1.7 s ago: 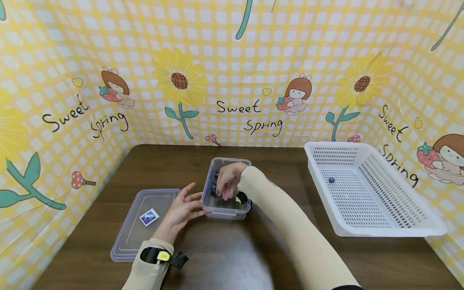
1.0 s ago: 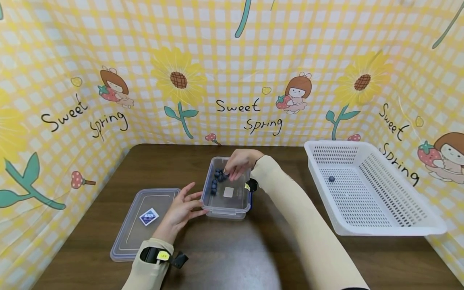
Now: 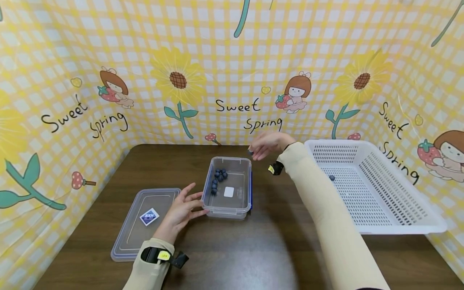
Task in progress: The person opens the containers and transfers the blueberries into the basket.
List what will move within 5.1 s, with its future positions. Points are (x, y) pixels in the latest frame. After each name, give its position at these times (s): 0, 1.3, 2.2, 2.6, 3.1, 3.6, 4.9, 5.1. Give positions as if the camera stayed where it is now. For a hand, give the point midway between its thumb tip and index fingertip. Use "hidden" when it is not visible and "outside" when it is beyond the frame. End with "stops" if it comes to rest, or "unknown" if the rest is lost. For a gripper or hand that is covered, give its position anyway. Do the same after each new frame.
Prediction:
blueberry: (250, 151) (305, 139) (334, 157) (337, 167) (335, 196) stops
right hand: (243, 150) (297, 137) (325, 154) (327, 166) (332, 174) (326, 162) (279, 142) (270, 143)

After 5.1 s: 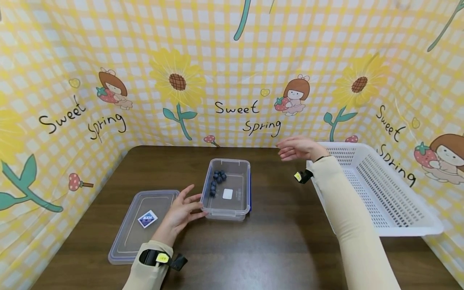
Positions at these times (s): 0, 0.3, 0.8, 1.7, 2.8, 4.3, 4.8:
blueberry: (212, 195) (212, 195) (212, 195) (212, 195) (213, 195) (232, 164) (251, 150)
right hand: (269, 145) (252, 151) (226, 162) (209, 186) (206, 192) (225, 161) (244, 146)

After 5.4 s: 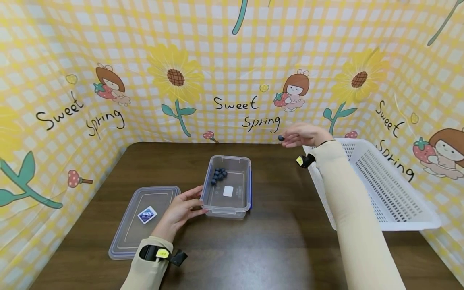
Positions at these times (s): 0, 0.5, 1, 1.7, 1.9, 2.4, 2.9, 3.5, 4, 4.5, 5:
blueberry: (281, 138) (319, 141) (339, 160) (331, 187) stops
right hand: (274, 135) (311, 140) (330, 158) (324, 176) (322, 169) (306, 141) (272, 143) (237, 153) (219, 162) (218, 168) (218, 171)

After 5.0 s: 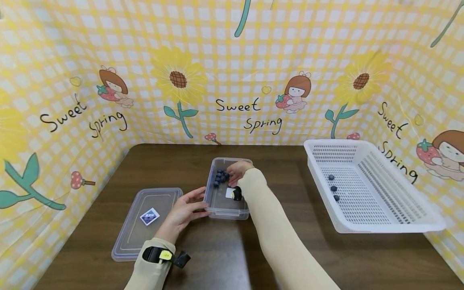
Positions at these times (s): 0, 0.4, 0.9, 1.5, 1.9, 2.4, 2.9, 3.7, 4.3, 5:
blueberry: hidden (227, 177) (227, 177) (224, 175) (225, 173) (224, 172) (228, 162) (249, 146) (280, 140) (323, 145)
right hand: (220, 173) (219, 174) (220, 175) (217, 173) (218, 171) (216, 170) (222, 161) (242, 144) (272, 137) (314, 143)

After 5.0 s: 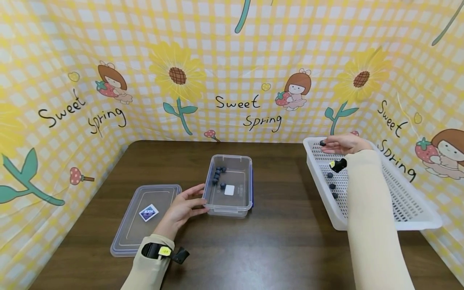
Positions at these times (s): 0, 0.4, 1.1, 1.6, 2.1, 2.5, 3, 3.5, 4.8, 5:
blueberry: (323, 143) (331, 154) hidden hidden hidden hidden hidden hidden hidden hidden
right hand: (314, 141) (322, 152) (321, 161) (315, 138) (278, 137) (249, 151) (224, 161) (215, 172) (213, 183) (213, 180)

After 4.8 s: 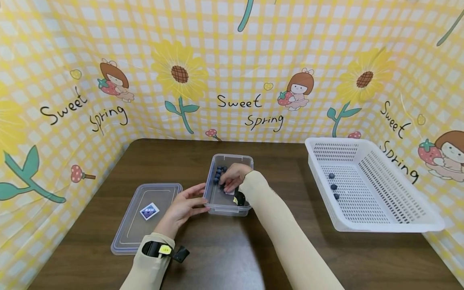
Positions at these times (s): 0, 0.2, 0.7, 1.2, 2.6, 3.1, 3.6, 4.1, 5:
blueberry: (222, 186) (221, 183) (225, 171) (238, 159) (324, 149) (333, 163) hidden hidden hidden
right hand: (214, 183) (214, 179) (218, 171) (230, 158) (314, 146) (323, 160) (320, 160) (309, 140) (251, 146)

